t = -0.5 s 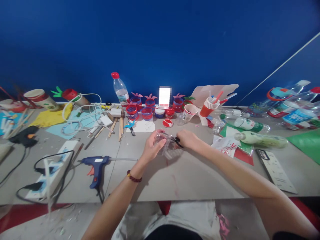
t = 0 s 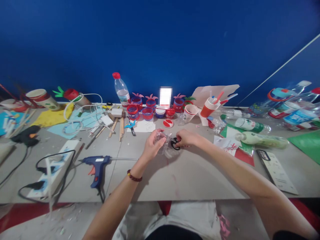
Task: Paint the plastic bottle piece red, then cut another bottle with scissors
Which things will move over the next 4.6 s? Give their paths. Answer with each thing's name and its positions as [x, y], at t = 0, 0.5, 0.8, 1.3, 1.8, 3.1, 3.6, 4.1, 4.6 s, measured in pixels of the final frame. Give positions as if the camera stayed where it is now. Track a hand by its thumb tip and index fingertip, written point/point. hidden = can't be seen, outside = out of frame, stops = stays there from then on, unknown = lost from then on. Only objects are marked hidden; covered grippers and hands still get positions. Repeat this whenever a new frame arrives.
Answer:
clear plastic bottle section: [163, 141] [163, 140] [163, 140] [163, 140] [163, 140] [163, 140] [161, 139] [161, 139] [158, 135]
black-handled scissors: [173, 141] [174, 141] [174, 141] [174, 141] [174, 141] [174, 141] [174, 141] [174, 140] [178, 134]
small clear plastic offcut: [182, 120] [182, 120] [183, 120] [189, 125] [239, 123] [238, 127] hidden hidden hidden
left hand: [166, 137]/[164, 132] [166, 137]/[164, 132] [167, 137]/[163, 131] [166, 137]/[164, 132] [168, 138]/[165, 133] [166, 136]/[163, 132] [167, 138]/[156, 131] [164, 139]/[153, 125] [163, 137]/[151, 127]
right hand: [176, 147]/[180, 144] [183, 118]/[186, 112] [182, 120]/[185, 115] [191, 122]/[190, 122] [242, 121]/[241, 120] [237, 125]/[239, 126] [192, 136]/[191, 134] [176, 144]/[177, 143] [180, 140]/[182, 141]

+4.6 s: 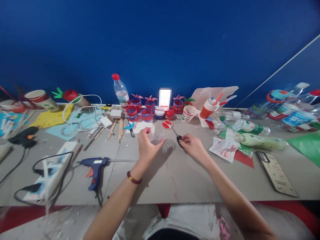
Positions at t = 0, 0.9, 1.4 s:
black-handled scissors: [177, 136] [175, 143] [177, 143]
right hand: [179, 141]/[181, 143] [172, 148]/[177, 149] [173, 149]/[179, 150]

